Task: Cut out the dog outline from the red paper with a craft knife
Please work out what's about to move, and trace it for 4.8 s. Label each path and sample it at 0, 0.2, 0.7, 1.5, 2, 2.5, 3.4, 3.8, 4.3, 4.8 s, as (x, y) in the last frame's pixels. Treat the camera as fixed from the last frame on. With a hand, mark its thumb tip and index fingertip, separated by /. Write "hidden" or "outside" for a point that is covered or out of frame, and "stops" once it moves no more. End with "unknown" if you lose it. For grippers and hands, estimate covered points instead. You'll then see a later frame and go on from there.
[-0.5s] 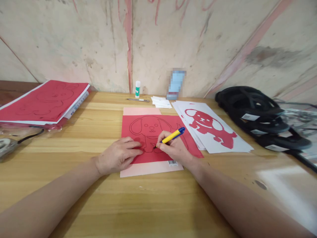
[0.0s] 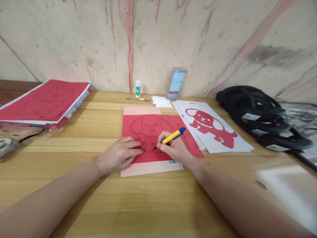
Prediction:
right hand: (158, 145)/(161, 145) (158, 146)/(161, 146) (158, 147)/(160, 147) (158, 147)/(160, 147) (158, 148)/(160, 147) (157, 148)/(160, 148) (155, 149)/(157, 148) stops

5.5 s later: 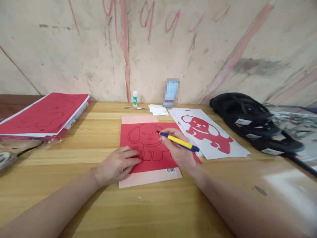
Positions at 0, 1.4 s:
yellow and blue pen-style craft knife: (178, 141) (167, 145)
right hand: (163, 137)/(163, 133) (154, 150)/(155, 149)

